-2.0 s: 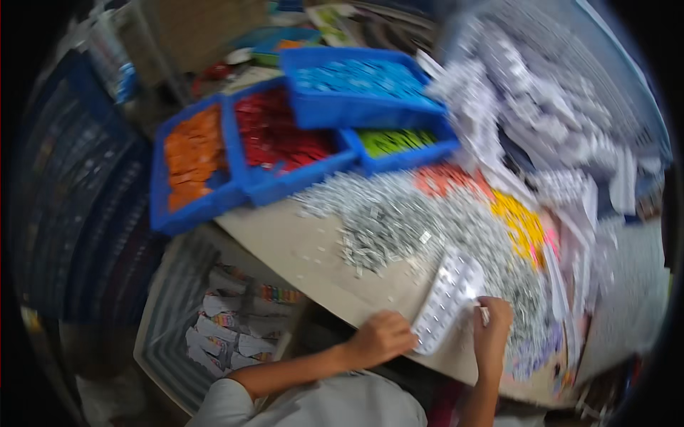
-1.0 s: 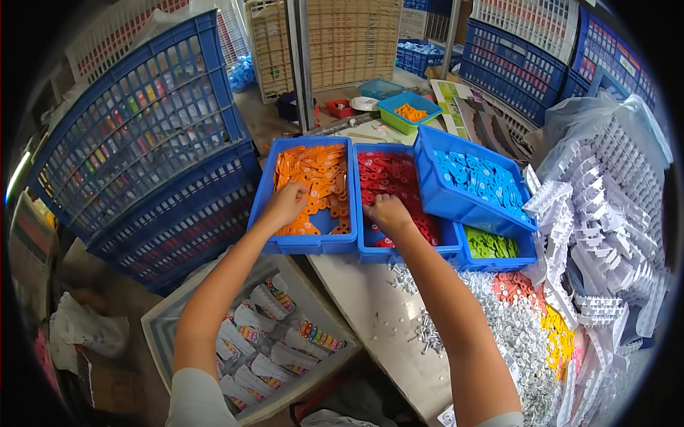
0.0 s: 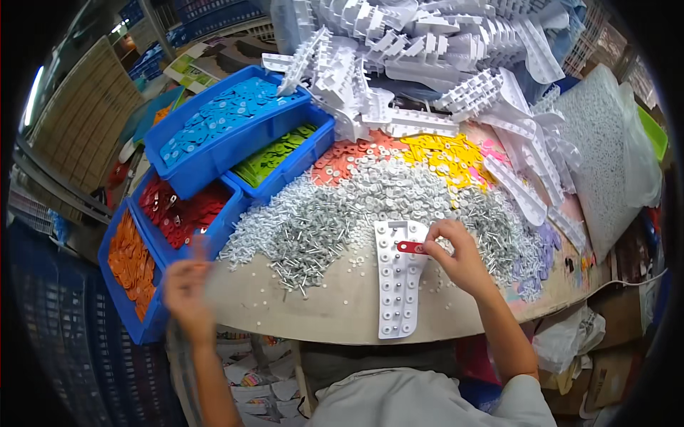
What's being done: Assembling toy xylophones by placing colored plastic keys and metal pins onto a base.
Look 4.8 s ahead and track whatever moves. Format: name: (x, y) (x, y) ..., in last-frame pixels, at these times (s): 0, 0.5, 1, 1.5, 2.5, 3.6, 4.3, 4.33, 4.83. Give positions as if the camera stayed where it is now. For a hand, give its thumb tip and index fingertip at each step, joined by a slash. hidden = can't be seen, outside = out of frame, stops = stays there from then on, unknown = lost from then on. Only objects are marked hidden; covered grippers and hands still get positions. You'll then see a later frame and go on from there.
orange key: (199, 256) (393, 231) (399, 228) stops
red key: (411, 248) (392, 245) (398, 242) stops
blue key: hidden hidden hidden hidden hidden (386, 256) (407, 256) (407, 256) (401, 257)
green key: hidden hidden hidden hidden (288, 166) (401, 269) stops
left hand: (198, 267)/(196, 262) (376, 231)/(369, 229) (388, 228)/(379, 199) (195, 156)/(191, 148) (175, 112)/(176, 120) (381, 252)/(377, 251) (400, 252)/(391, 248) (398, 247)/(389, 242) (322, 173)/(321, 172)
right hand: (426, 248)/(430, 247) (400, 245)/(408, 238) (397, 242)/(419, 205) (300, 192)/(292, 180) (309, 168)/(305, 160) (401, 267)/(412, 249) (402, 272)/(420, 246) (402, 272)/(420, 246) (399, 273)/(392, 245)

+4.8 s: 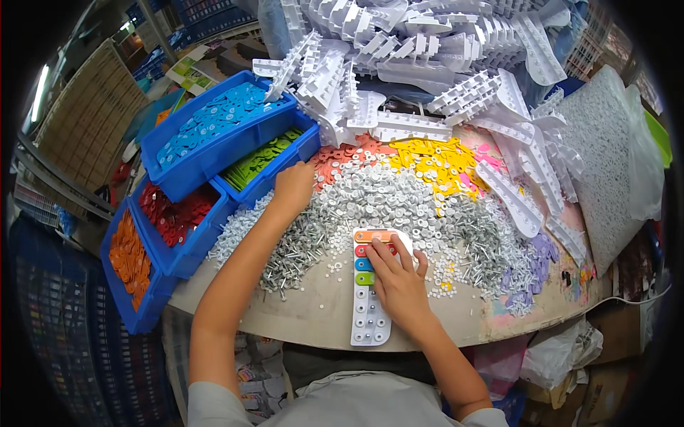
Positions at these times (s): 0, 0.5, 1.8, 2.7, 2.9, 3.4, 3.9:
salmon key: hidden hidden (319, 175) (376, 293) stops
yellow key: hidden hidden (414, 212) (403, 304) (385, 309) (372, 308) (374, 307)
left hand: (307, 177)/(307, 175) (306, 179)/(306, 178) (322, 179)/(319, 178) (370, 288)/(361, 276) (360, 300)/(352, 287) (361, 306)/(343, 289) (331, 302)/(328, 298)
right hand: (379, 279)/(370, 251) (409, 248)/(407, 225) (424, 213)/(422, 204) (421, 300)/(416, 293) (401, 307)/(401, 302) (390, 307)/(399, 306) (495, 158)/(494, 157)

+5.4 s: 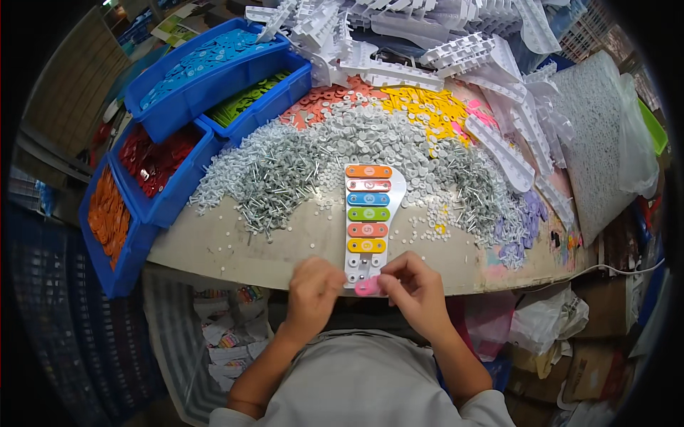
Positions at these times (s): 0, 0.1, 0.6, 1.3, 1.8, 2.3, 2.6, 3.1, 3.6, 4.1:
pink key: (369, 285) (365, 271) (366, 260) stops
purple key: hidden hidden hidden hidden (528, 249) (376, 277) (364, 278) stops
left hand: (348, 280)/(344, 283) (335, 262)/(329, 253) (346, 261)/(334, 239) (335, 263)/(328, 238) (348, 294)/(336, 259) (345, 273)/(339, 251) (357, 278)/(346, 249) (247, 229)/(240, 219) (212, 205)/(210, 203) (213, 209)/(209, 208)
right hand: (379, 280)/(381, 275) (377, 268)/(382, 268) (378, 258)/(390, 256) (423, 245)/(425, 243) (525, 251)/(531, 247) (402, 276)/(401, 273) (378, 277)/(387, 274) (413, 254)/(417, 263) (418, 260)/(419, 262) (490, 252)/(492, 251)

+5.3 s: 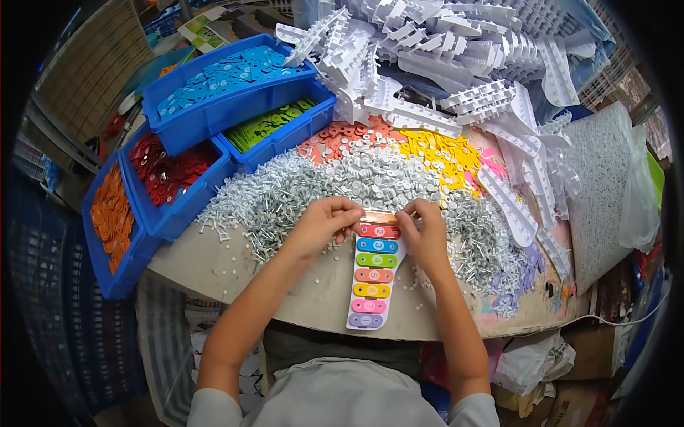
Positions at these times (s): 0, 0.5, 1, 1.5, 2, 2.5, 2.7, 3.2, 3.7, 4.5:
left hand: (357, 213)/(360, 215) (367, 208)/(366, 212) (378, 215)/(365, 225) (284, 230)/(287, 222) (360, 268)/(363, 235) (364, 266)/(363, 234) (307, 244)/(304, 227) (217, 220)/(214, 218) (284, 252)/(284, 244) (359, 226)/(364, 226)
right hand: (400, 215)/(408, 214) (394, 219)/(405, 226) (397, 222)/(408, 234) (418, 248)/(420, 243) (398, 265)/(398, 247) (400, 249)/(398, 234) (425, 259)/(423, 248) (461, 287)/(463, 282) (490, 292)/(493, 290) (403, 235)/(406, 233)

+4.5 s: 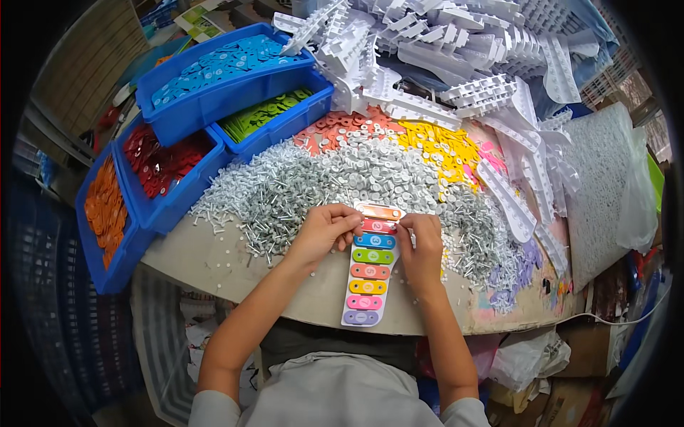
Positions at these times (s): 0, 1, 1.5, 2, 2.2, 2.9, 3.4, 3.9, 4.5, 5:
left hand: (356, 218)/(361, 218) (377, 224)/(362, 227) (351, 220)/(341, 209) (222, 222)/(220, 217) (227, 218)/(224, 215) (343, 234)/(347, 236) (359, 231)/(360, 235) (363, 231)/(356, 232) (373, 240)/(356, 244) (306, 240)/(302, 233)
right hand: (401, 228)/(405, 225) (394, 227)/(408, 219) (401, 230)/(412, 222) (470, 289)/(472, 288) (479, 291)/(482, 289) (431, 260)/(436, 256) (398, 240)/(402, 238) (393, 243)/(403, 240) (387, 240)/(402, 220) (381, 220)/(376, 206)

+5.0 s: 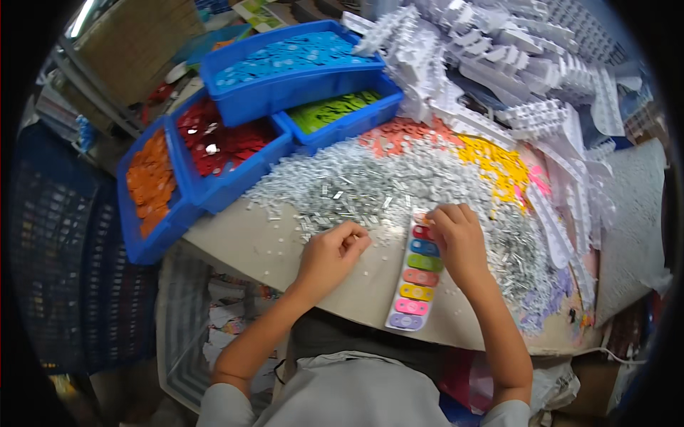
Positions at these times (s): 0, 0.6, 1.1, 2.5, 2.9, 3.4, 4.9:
left hand: (362, 240)/(358, 233) (272, 218)/(270, 216) (396, 261)/(399, 260) (397, 250)/(390, 239) (283, 219)/(284, 216) (284, 219)/(282, 216) (409, 275)/(398, 253)
right hand: (436, 230)/(434, 216) (438, 233)/(432, 220) (445, 268)/(448, 263) (448, 258)/(454, 255) (502, 305)/(502, 303) (516, 307)/(518, 306) (436, 285)/(440, 281)

